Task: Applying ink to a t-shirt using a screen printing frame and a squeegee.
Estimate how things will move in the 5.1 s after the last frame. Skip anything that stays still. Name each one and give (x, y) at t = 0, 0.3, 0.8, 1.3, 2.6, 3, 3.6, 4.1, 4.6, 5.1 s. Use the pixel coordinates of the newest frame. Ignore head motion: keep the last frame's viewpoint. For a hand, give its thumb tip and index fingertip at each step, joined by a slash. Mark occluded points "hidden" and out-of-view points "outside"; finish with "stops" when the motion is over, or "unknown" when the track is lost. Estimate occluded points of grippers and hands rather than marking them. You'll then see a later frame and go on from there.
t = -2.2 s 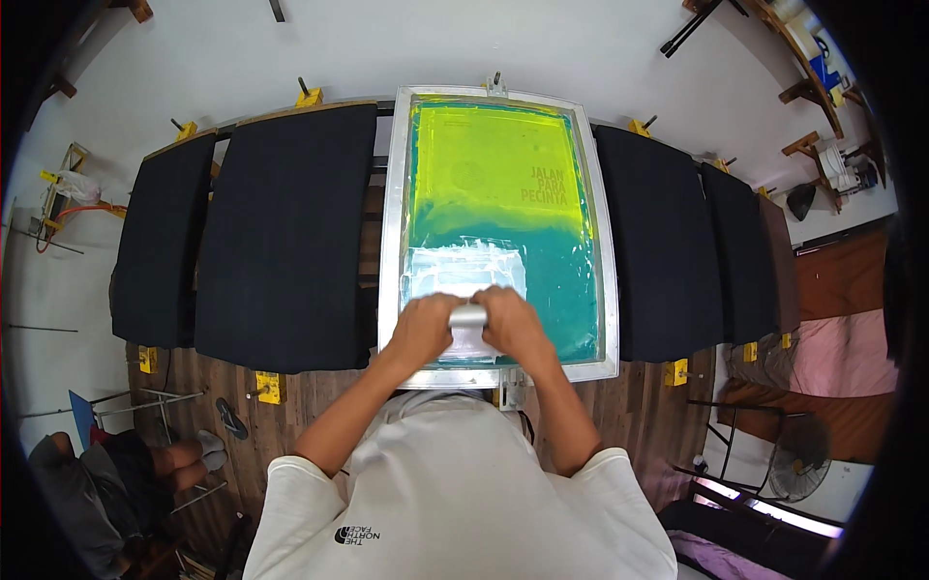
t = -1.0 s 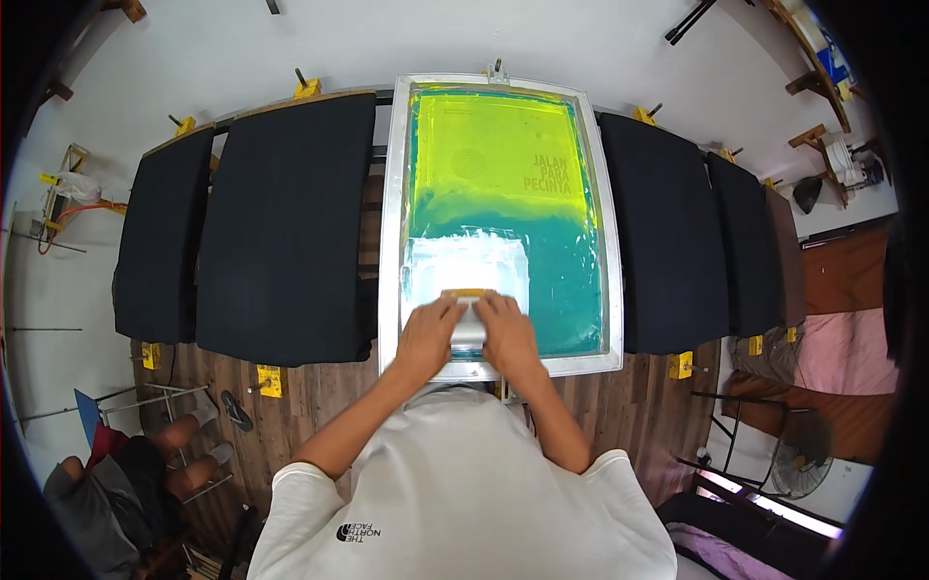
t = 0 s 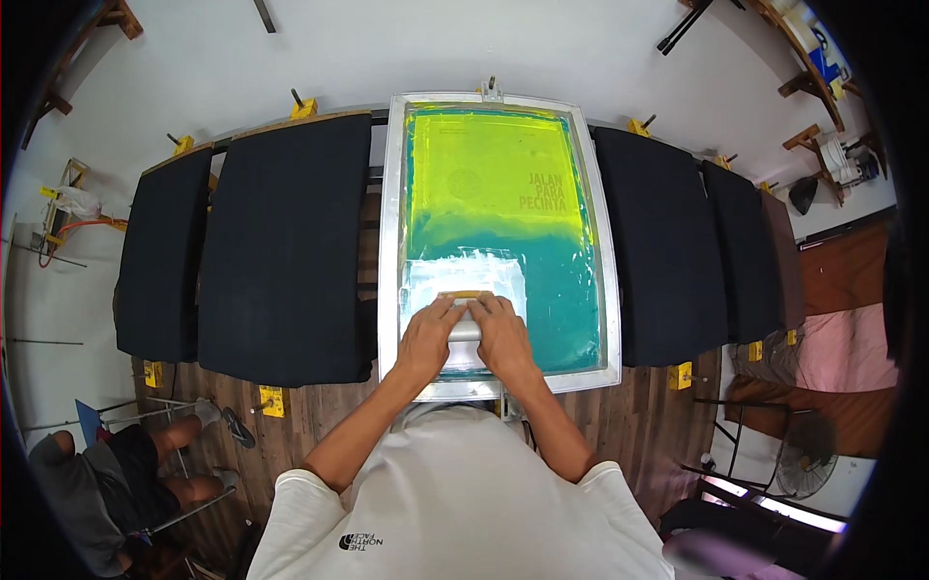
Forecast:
metal-handled squeegee: (464, 319) (465, 319) (464, 327) (465, 334) (469, 358) (468, 362) (474, 381) (471, 319) (478, 359) (474, 358)
left hand: (439, 330)/(461, 305) (439, 333)/(461, 306) (435, 347)/(460, 312) (436, 352)/(460, 319) (441, 378)/(465, 345) (440, 384)/(464, 351) (445, 401)/(469, 366) (448, 332)/(463, 306) (449, 374)/(469, 346) (446, 375)/(468, 347)
right hand: (485, 329)/(473, 304) (490, 334)/(473, 305) (483, 337)/(472, 313) (483, 343)/(472, 322) (493, 369)/(477, 345) (492, 376)/(478, 351) (495, 390)/(480, 365) (493, 333)/(479, 307) (503, 370)/(483, 343) (502, 380)/(483, 344)

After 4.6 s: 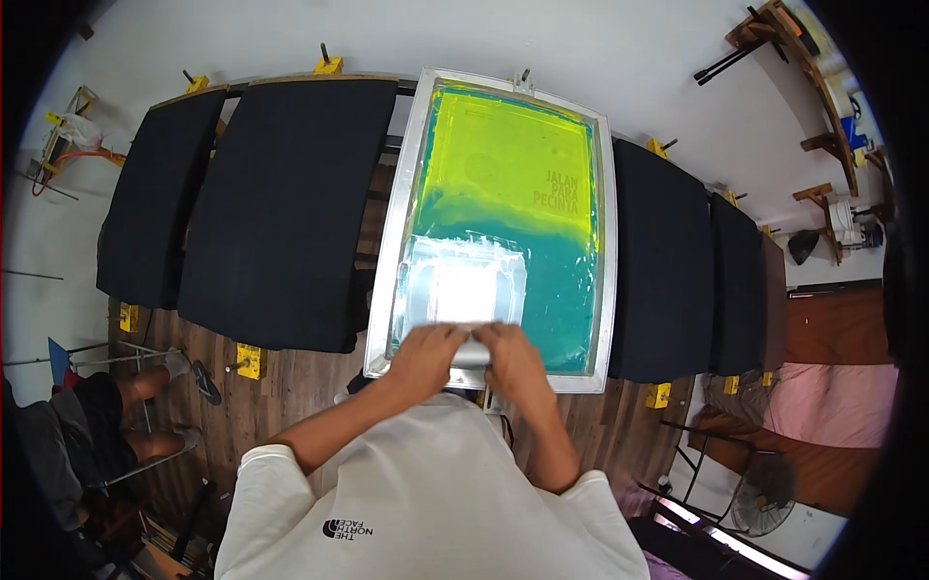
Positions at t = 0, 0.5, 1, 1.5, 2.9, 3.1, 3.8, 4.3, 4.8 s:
metal-handled squeegee: (470, 347) (466, 344) (472, 283) (463, 371) (466, 301) (466, 301) (466, 313) (464, 321) (465, 333)
left hand: (438, 357)/(463, 332) (435, 358)/(462, 332) (443, 285)/(466, 265) (431, 386)/(459, 357) (438, 307)/(461, 287) (439, 309)/(462, 287) (433, 330)/(462, 299) (436, 336)/(462, 308) (434, 345)/(460, 320)
right hand: (493, 361)/(478, 331) (490, 371)/(477, 332) (493, 291)/(481, 269) (486, 390)/(471, 357) (489, 314)/(477, 289) (489, 316)/(477, 286) (489, 332)/(480, 299) (485, 335)/(478, 312) (487, 350)/(476, 319)

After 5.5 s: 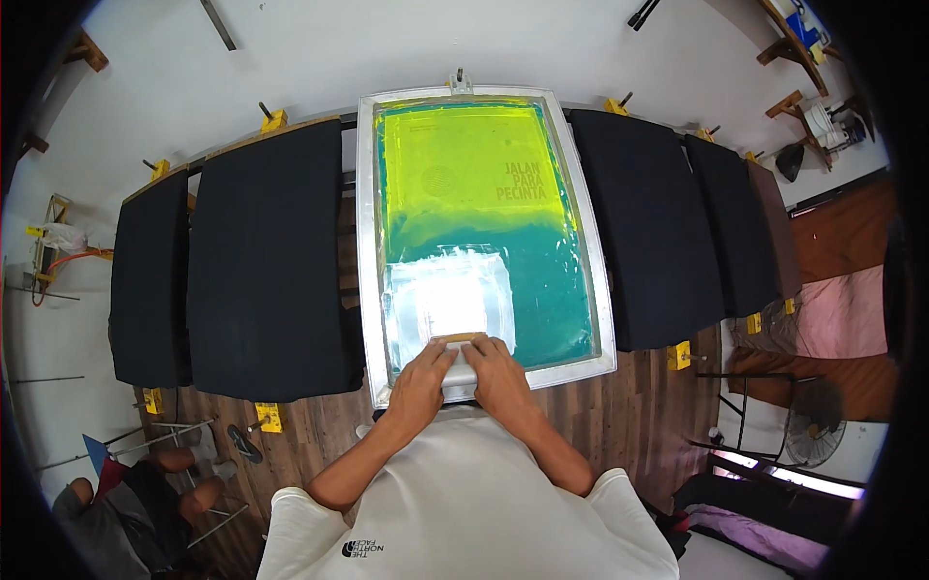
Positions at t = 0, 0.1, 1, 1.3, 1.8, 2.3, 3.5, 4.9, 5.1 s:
metal-handled squeegee: (459, 362) (459, 365) (455, 307) (452, 289) (463, 364) (457, 319) (458, 343) (454, 372) (452, 322)
left hand: (431, 382)/(451, 348) (431, 389)/(451, 353) (429, 320)/(448, 294) (425, 304)/(444, 279) (435, 382)/(451, 352) (432, 336)/(448, 309) (432, 365)/(448, 331) (430, 378)/(448, 355) (430, 337)/(441, 320)
right hand: (482, 370)/(469, 349) (482, 371)/(469, 350) (480, 314)/(462, 293) (477, 294)/(460, 277) (488, 374)/(468, 347) (479, 332)/(466, 310) (484, 355)/(466, 329) (476, 367)/(467, 352) (479, 331)/(468, 315)

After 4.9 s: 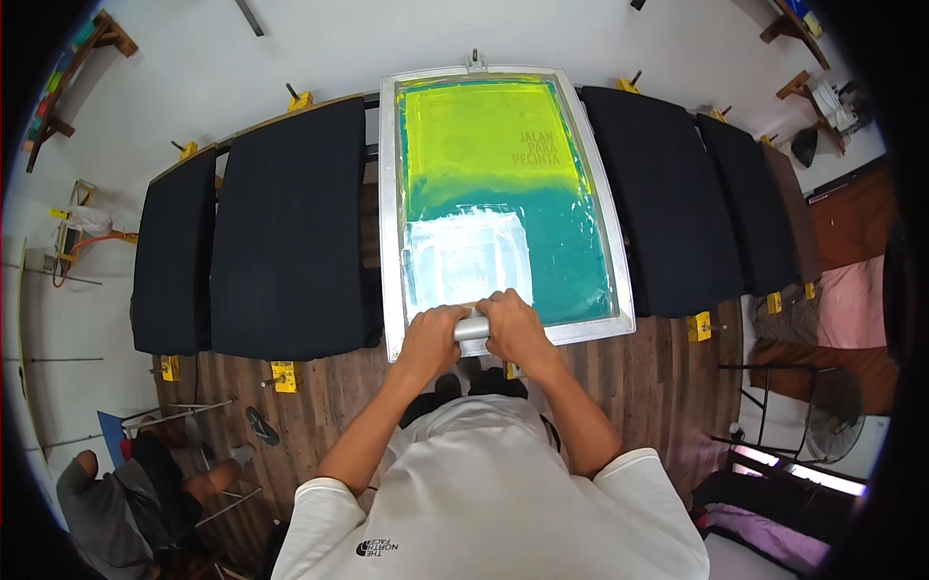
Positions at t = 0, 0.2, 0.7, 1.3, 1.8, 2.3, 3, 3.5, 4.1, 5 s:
metal-handled squeegee: (472, 328) (470, 278) (476, 286) (484, 295) (480, 321) (465, 257) (473, 311) (480, 320) (481, 330) (477, 333)
left hand: (448, 333)/(466, 310) (449, 291)/(459, 276) (452, 298)/(467, 277) (459, 307)/(467, 293) (455, 335)/(469, 311) (442, 269)/(459, 248) (449, 322)/(467, 297) (458, 336)/(469, 308) (455, 354)/(470, 320) (448, 362)/(466, 321)
right hand: (494, 324)/(485, 307) (497, 287)/(487, 273) (499, 291)/(485, 273) (506, 301)/(494, 288) (501, 329)/(487, 305) (485, 271)/(477, 250) (491, 323)/(485, 297) (501, 341)/(490, 313) (529, 359)/(526, 366) (525, 360)/(524, 380)

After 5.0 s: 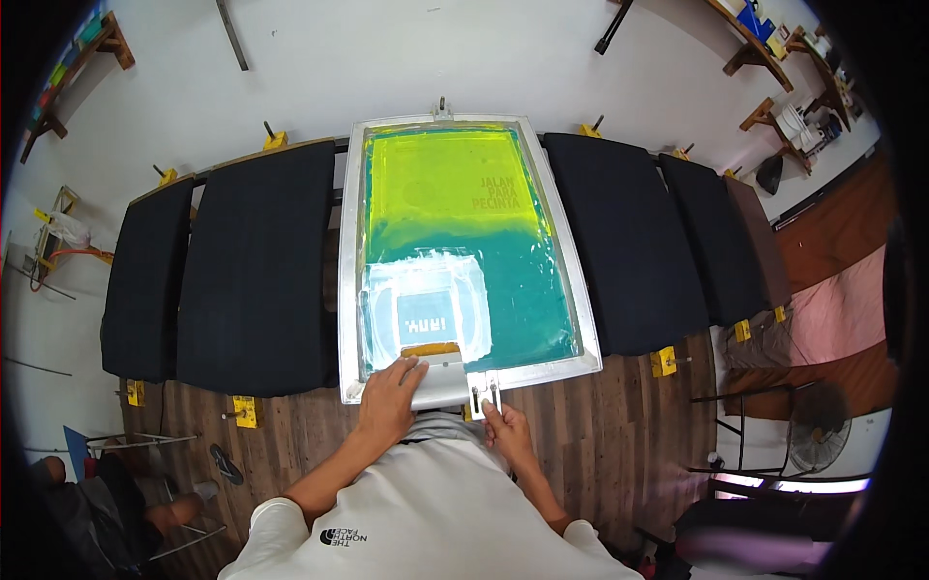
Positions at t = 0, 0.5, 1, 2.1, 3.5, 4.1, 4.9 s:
metal-handled squeegee: (434, 377) (433, 381) (433, 379) (433, 377) (438, 373) (431, 356) (421, 316)
left hand: (406, 405)/(423, 365) (406, 410)/(422, 370) (409, 412)/(423, 368) (408, 409)/(423, 366) (413, 401)/(427, 362) (409, 367)/(422, 354) (397, 329)/(410, 312)
right hand: (483, 404)/(484, 424) (488, 407)/(484, 425) (486, 405)/(485, 423) (489, 403)/(485, 421) (492, 407)/(493, 424) (458, 362)/(443, 350) (441, 324)/(431, 308)

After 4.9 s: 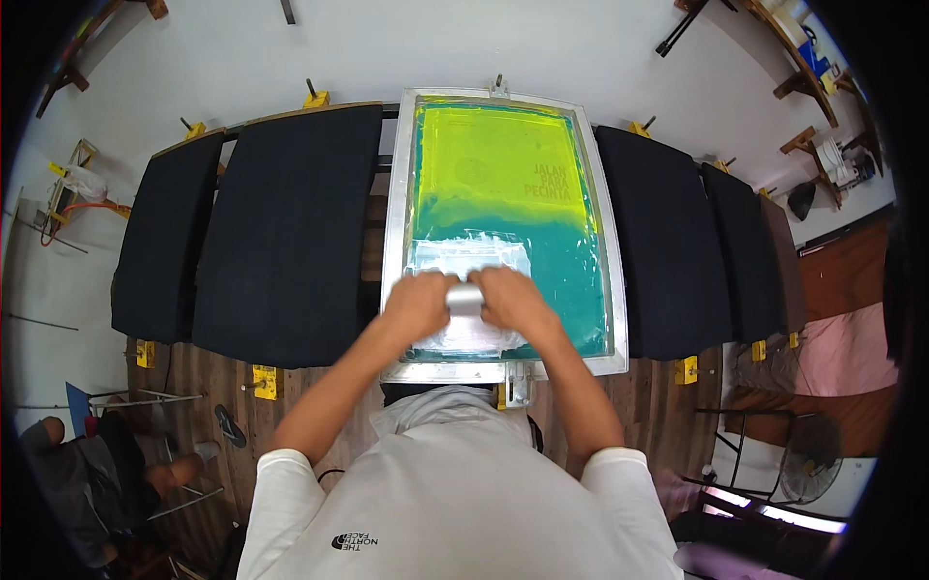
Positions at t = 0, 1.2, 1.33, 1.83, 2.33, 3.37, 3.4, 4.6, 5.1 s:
metal-handled squeegee: (464, 297) (485, 288) (485, 319) (472, 288) (469, 310) (466, 350) (468, 355) (472, 347) (468, 270)
left hand: (438, 308)/(453, 292) (459, 293)/(479, 279) (458, 315)/(484, 305) (446, 300)/(465, 284) (444, 323)/(462, 303) (442, 358)/(465, 332) (443, 367)/(465, 341) (445, 363)/(466, 328) (444, 284)/(461, 264)
right hand: (483, 307)/(475, 289) (507, 292)/(497, 276) (504, 330)/(497, 308) (496, 299)/(485, 281) (490, 318)/(477, 302) (489, 361)/(476, 334) (491, 372)/(478, 345) (497, 363)/(479, 332) (486, 279)/(476, 265)

